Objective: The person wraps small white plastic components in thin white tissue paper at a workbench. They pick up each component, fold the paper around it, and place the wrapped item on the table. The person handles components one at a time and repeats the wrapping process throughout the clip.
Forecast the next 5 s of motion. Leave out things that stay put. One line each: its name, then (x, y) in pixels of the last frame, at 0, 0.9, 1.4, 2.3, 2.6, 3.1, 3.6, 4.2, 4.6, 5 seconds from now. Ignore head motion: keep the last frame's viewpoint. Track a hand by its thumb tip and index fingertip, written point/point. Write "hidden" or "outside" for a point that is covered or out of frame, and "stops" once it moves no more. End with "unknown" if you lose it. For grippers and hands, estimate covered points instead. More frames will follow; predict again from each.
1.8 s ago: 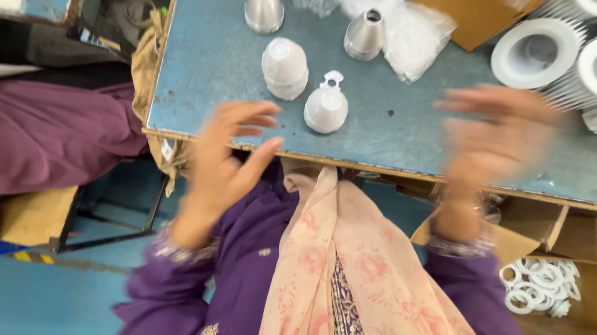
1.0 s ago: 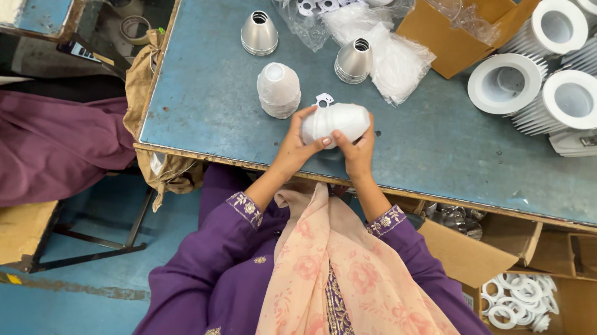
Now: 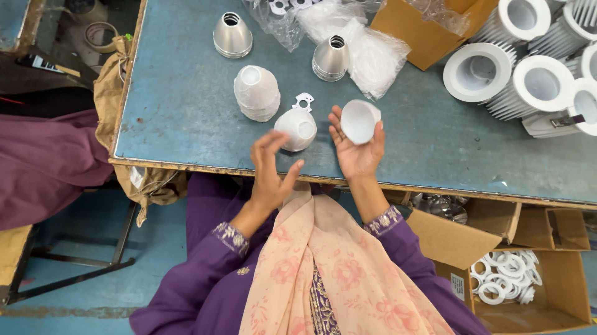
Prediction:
silver cone reflector: (360, 121) (303, 189) (327, 180) (320, 172) (320, 175) (293, 216) (294, 225) (358, 143) (350, 124) (354, 122)
silver cone reflector: (297, 129) (297, 129) (297, 129) (297, 129) (297, 129) (297, 129) (297, 129) (297, 129) (297, 129) (296, 116)
white tissue paper: hidden (298, 189) (290, 178) (299, 190) (292, 178) (305, 209) (287, 230) (288, 214) (265, 222) (274, 221)
left hand: (304, 163)/(290, 136) (300, 204)/(295, 178) (245, 175)/(253, 173) (287, 226)/(290, 222) (273, 210)/(276, 200) (305, 241)/(288, 190) (300, 238)/(295, 200) (284, 216)/(285, 200) (252, 197)/(250, 210) (279, 201)/(272, 195)
right hand: (384, 123)/(354, 104) (297, 209)/(305, 170) (355, 167)/(320, 163) (345, 163)/(316, 157) (341, 163)/(314, 156) (305, 195)/(292, 195) (294, 254)/(286, 220) (357, 139)/(368, 124) (348, 125)/(363, 112) (291, 133)/(309, 95)

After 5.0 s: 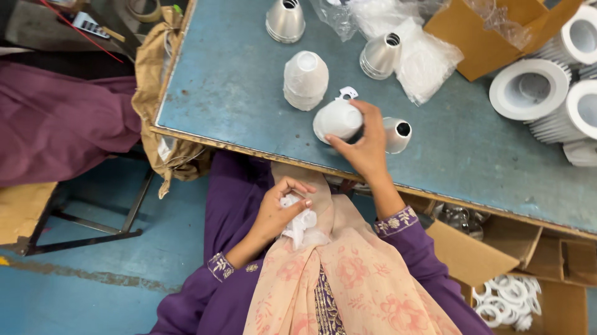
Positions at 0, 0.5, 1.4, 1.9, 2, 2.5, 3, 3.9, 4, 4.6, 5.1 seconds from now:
silver cone reflector: (340, 120) (345, 169) (335, 179) (351, 185) (351, 188) (338, 193) (319, 211) (313, 197) (318, 195) (337, 192) (427, 140)
white tissue paper: (300, 221) (312, 212) (301, 213) (293, 224) (288, 222) (281, 204) (296, 213) (290, 208) (292, 202) (308, 210) (316, 213)
left hand: (307, 202)/(302, 194) (325, 193)/(325, 177) (317, 190)/(311, 182) (287, 190)/(283, 187) (287, 191)/(282, 187) (297, 188)/(287, 166) (315, 180)/(310, 176) (296, 175)/(291, 173) (289, 172)/(285, 170) (304, 184)/(303, 185) (290, 191)/(290, 191)
right hand: (329, 135)/(354, 101) (364, 182)/(344, 150) (358, 183)/(334, 166) (353, 171)/(346, 163) (356, 174)/(347, 167) (342, 180)/(330, 178) (321, 196)/(314, 191) (317, 208)/(320, 202) (327, 210)/(327, 208) (327, 212)/(335, 164) (402, 147)/(442, 123)

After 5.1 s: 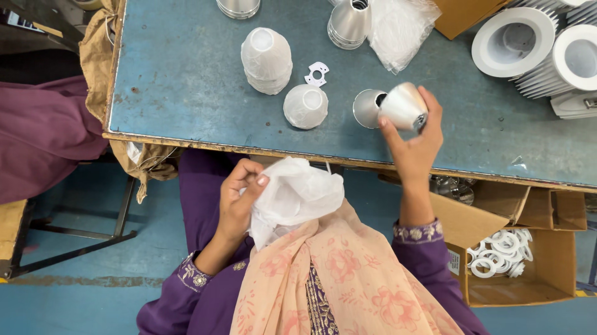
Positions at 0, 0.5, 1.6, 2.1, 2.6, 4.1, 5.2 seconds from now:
silver cone reflector: (404, 107) (374, 106) stops
silver cone reflector: (306, 106) (306, 106) (300, 152) (303, 161) (338, 134) (311, 170) (303, 146)
silver cone reflector: hidden hidden hidden hidden (263, 127) (236, 106) (236, 106)
white tissue paper: (294, 197) (264, 186) (292, 198) (288, 203) (252, 180) (256, 212) (275, 194)
left hand: (263, 177)/(265, 177) (246, 172)/(236, 181) (308, 179)/(302, 156) (293, 176)/(294, 171) (246, 144)/(250, 138) (264, 188)/(273, 176) (271, 177)/(273, 164)
right hand: (379, 118)/(419, 87) (323, 129)/(338, 102) (311, 171)/(313, 131) (297, 187)/(314, 141) (372, 130)/(336, 117) (306, 182)/(307, 147) (334, 142)/(303, 130)

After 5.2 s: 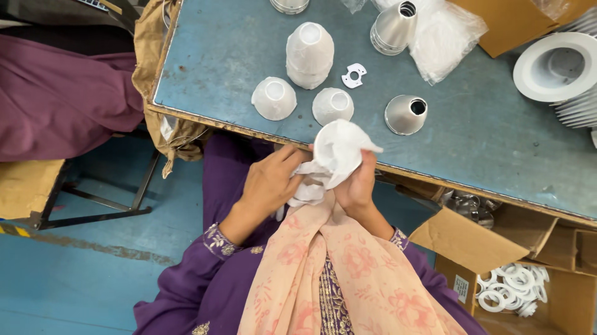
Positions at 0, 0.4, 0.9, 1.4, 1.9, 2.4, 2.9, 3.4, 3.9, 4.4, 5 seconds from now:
silver cone reflector: (338, 146) (346, 157) (340, 163) (336, 163) (317, 186) (380, 168) (412, 125) (402, 122) stops
white tissue paper: (306, 189) (292, 192) (310, 192) (304, 179) (274, 192) (285, 189) (325, 190) (311, 201) (289, 170) (308, 159) (257, 147)
left hand: (304, 172)/(307, 160) (297, 170)/(301, 163) (308, 168)/(307, 161) (290, 145)/(287, 152) (275, 155)/(280, 159) (279, 159)/(286, 160) (289, 177)/(291, 169) (286, 183)/(292, 173) (266, 148)/(271, 139) (328, 193)/(304, 152) (260, 147)/(256, 131)
right hand: (368, 146)/(337, 132) (368, 147)/(342, 135) (362, 152)/(343, 141) (372, 164)/(357, 136) (319, 211)/(317, 164) (354, 185)/(388, 147) (389, 132)/(426, 111) (386, 124)/(426, 98) (292, 198)/(300, 155) (341, 143)/(301, 135) (311, 151)/(320, 123)

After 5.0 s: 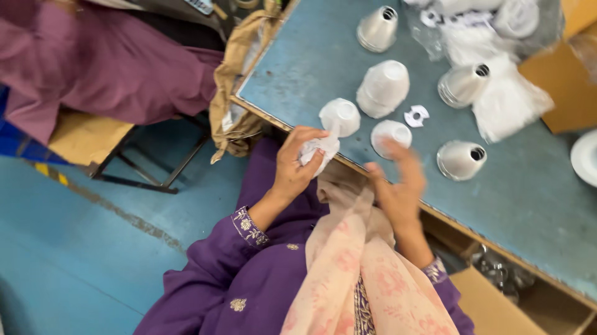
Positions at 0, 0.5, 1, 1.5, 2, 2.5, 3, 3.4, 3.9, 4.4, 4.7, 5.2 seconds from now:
silver cone reflector: (391, 138) (407, 138) (368, 179) (371, 187) (383, 184) (374, 177) (371, 171) (378, 178) (359, 197) (391, 202) (388, 196) (473, 161)
white tissue paper: (319, 152) (328, 181) (349, 198) (342, 208) (327, 209) (326, 198) (340, 176) (358, 187) (365, 201) (359, 186) (357, 181) (343, 190)
left hand: (322, 152)/(323, 137) (347, 175)/(337, 172) (358, 201)/(363, 175) (360, 209)/(367, 193) (348, 206)/(354, 197) (336, 189)/(354, 164) (359, 180)/(350, 154) (362, 174)/(351, 171) (352, 197)/(363, 191) (362, 199)/(363, 195) (364, 191)/(354, 174) (338, 184)/(348, 172)
right hand: (367, 168)/(383, 143) (387, 154)/(425, 127) (359, 195)/(376, 161) (363, 200)/(380, 168) (379, 199)/(393, 163) (389, 192)/(382, 160) (396, 172)/(374, 156) (394, 212)/(425, 172) (399, 200)/(398, 189) (387, 221)/(393, 184) (386, 212)/(385, 176) (438, 174)/(495, 154)

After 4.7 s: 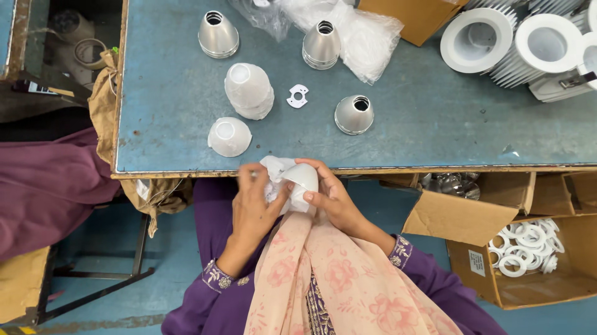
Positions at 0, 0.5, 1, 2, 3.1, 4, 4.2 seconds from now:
silver cone reflector: (229, 136) (229, 136) (229, 136) (323, 156) (305, 162) (287, 168) (283, 164)
silver cone reflector: (301, 182) (354, 114) stops
white tissue paper: (277, 179) (270, 193) (247, 192) (314, 189) (304, 220) (287, 205) (287, 198)
left hand: (287, 185)/(272, 174) (263, 190)/(266, 174) (241, 185)/(243, 183) (317, 175)/(314, 154) (306, 214)/(305, 206) (286, 173)/(278, 148) (274, 170)/(268, 151)
right hand: (306, 198)/(298, 163) (341, 137)/(371, 98) (281, 150)/(284, 121) (347, 142)/(322, 136) (319, 162)/(311, 141) (299, 183)/(301, 138) (303, 184)/(311, 166)

